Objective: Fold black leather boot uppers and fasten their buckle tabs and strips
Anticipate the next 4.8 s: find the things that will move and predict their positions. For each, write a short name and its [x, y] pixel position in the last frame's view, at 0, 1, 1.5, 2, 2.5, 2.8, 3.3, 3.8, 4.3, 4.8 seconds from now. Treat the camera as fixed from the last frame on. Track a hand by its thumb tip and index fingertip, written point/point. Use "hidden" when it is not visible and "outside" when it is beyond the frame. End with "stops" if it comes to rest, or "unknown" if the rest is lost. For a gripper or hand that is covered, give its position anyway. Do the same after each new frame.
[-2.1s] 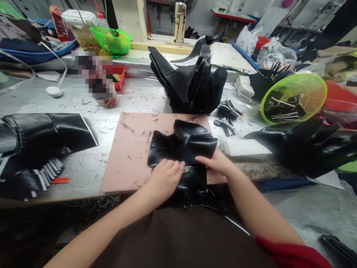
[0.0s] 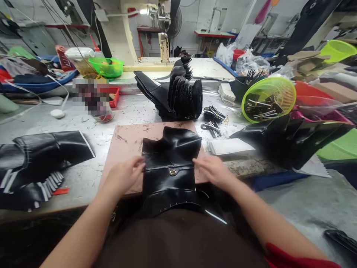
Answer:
black leather boot upper with gold buckle: [170, 167] [189, 175] [191, 175] [174, 170] [172, 179] [172, 179] [172, 179] [173, 177] [171, 180] [166, 181]
white reinforcement strip: hidden hidden hidden [224, 144] [172, 164] [173, 167] [176, 165] [179, 163] [171, 169] [166, 172]
left hand: [146, 164]/[147, 158] [187, 219]/[210, 217] [187, 189]/[203, 169] [169, 180]/[173, 168] [162, 162]/[154, 166] [157, 168]/[148, 173] [159, 166]/[152, 172] [169, 174]/[181, 169] [150, 178]/[163, 174] [149, 181]/[159, 177]
right hand: [204, 165]/[195, 158] [230, 144]/[223, 140] [221, 142]/[217, 139] [234, 143]/[228, 142] [188, 175]/[187, 165] [190, 167]/[198, 167] [195, 164]/[200, 166] [191, 172]/[180, 169] [191, 171]/[180, 170] [173, 167]/[161, 170]

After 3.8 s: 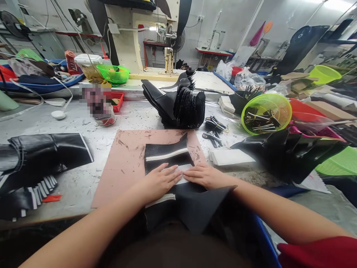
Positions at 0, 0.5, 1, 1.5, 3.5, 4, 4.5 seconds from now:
black leather boot upper with gold buckle: [176, 188] [174, 190] [168, 191] [164, 193] hidden hidden hidden
white reinforcement strip: [182, 173] [173, 178] [168, 181] [162, 185] hidden hidden hidden
black leather boot panel with folded edge: [56, 151] [56, 151] [56, 151] [56, 151] [56, 151] [38, 164] [171, 195]
left hand: [171, 184]/[184, 179] [151, 187]/[165, 183] [150, 191]/[161, 186] [149, 190]/[158, 187] [84, 178]/[93, 172] [39, 168]/[36, 176] [173, 205]/[179, 198]
right hand: [194, 183]/[182, 178] [193, 182]/[182, 179] [176, 176]/[163, 178] [165, 185]/[166, 185] unknown

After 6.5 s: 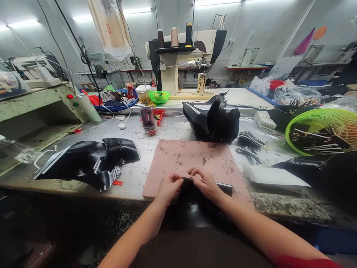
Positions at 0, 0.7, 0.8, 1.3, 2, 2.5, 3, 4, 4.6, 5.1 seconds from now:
black leather boot panel with folded edge: [196, 203] [247, 210] [246, 209] [252, 212] [208, 197] [218, 210] stops
black tab with gold buckle: hidden hidden hidden hidden [243, 146] [212, 184] [212, 186] [212, 186] [207, 188] [211, 190]
left hand: [184, 180]/[182, 181] [201, 193]/[218, 194] [202, 199]/[226, 199] [218, 196]/[232, 199] [180, 201]/[192, 200] [213, 179]/[213, 183] [211, 184]/[214, 188] [214, 183]/[213, 185] [206, 187]/[212, 190] [212, 186]/[212, 190]
right hand: [194, 176]/[194, 179] [271, 212]/[274, 212] [264, 206]/[264, 194] [297, 234]/[292, 231] [245, 148]/[240, 145] [216, 181]/[212, 180] [213, 179]/[211, 183] [215, 180]/[210, 183] [212, 184]/[208, 187] [212, 184]/[208, 187]

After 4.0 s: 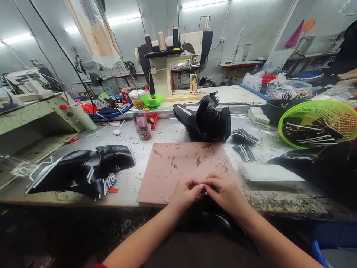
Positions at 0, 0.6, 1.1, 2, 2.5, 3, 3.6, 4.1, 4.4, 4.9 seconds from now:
black leather boot panel with folded edge: [208, 214] [208, 214] [208, 214] [207, 202] [213, 197] [214, 195] [215, 194] [212, 196] [212, 194] [209, 194]
black tab with gold buckle: [204, 190] [199, 191] [203, 193] [199, 184] [207, 186] stops
left hand: [205, 186]/[204, 188] [198, 190]/[204, 194] [203, 190]/[204, 193] [199, 180]/[194, 179] [207, 183]/[204, 181] [206, 183]/[203, 182] [206, 182]/[204, 182] [203, 185]/[203, 187] [202, 183]/[204, 186] [198, 186]/[205, 183]
right hand: [206, 183]/[201, 186] [203, 187]/[200, 191] [203, 187]/[200, 191] [234, 205]/[226, 199] [231, 201]/[222, 193] [231, 200]/[222, 192] [233, 199]/[224, 192] [230, 200]/[222, 195] [222, 195]/[216, 183] [221, 194]/[215, 184]

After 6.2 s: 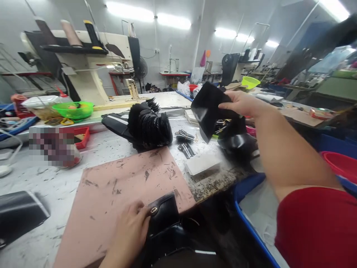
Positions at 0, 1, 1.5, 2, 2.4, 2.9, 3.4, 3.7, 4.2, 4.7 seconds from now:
black leather boot panel with folded edge: [163, 222] [146, 244] [146, 244] [146, 248] [142, 252] [142, 253] [144, 251] [147, 244] [147, 246] [159, 241]
curved black leather boot panel: [212, 110] [162, 179] [164, 180] [150, 182] [138, 195] [142, 197] [146, 194] [146, 191] [149, 193] [152, 190]
left hand: [142, 214]/[148, 206] [150, 183]/[153, 169] [144, 188]/[149, 181] [124, 261]/[133, 240] [128, 257]/[134, 239] [127, 257]/[133, 239] [129, 255]/[135, 238] [128, 256]/[135, 239] [130, 248]/[138, 233] [148, 236]/[153, 223]
right hand: [216, 110]/[213, 108] [183, 200]/[157, 179] [163, 195]/[159, 184] [141, 200]/[147, 204] [124, 220]/[127, 228] [122, 221]/[130, 227] [129, 218]/[135, 215] [142, 206]/[151, 192] [148, 209]/[155, 195] unknown

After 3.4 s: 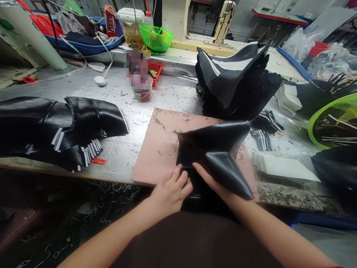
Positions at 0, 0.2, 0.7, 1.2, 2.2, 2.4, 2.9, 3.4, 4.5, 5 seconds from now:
black leather boot panel with folded edge: [202, 197] [206, 194] [206, 196] [218, 199] [225, 197] [227, 198] [229, 200] [228, 205] [222, 202] hidden
curved black leather boot panel: [213, 153] [214, 150] [216, 154] [216, 153] [218, 151] [217, 150] [216, 149] [220, 152] [222, 154] [276, 187]
left hand: [183, 189]/[189, 180] [182, 189]/[189, 180] [185, 185]/[191, 178] [202, 186]/[207, 179] [215, 184]/[215, 182] [219, 184]/[218, 181] [219, 183]/[219, 181] [218, 189]/[219, 185] [180, 157]/[178, 150] [294, 83]/[321, 55]
right hand: [195, 165]/[194, 163] [210, 162]/[217, 153] [214, 167]/[220, 159] unknown

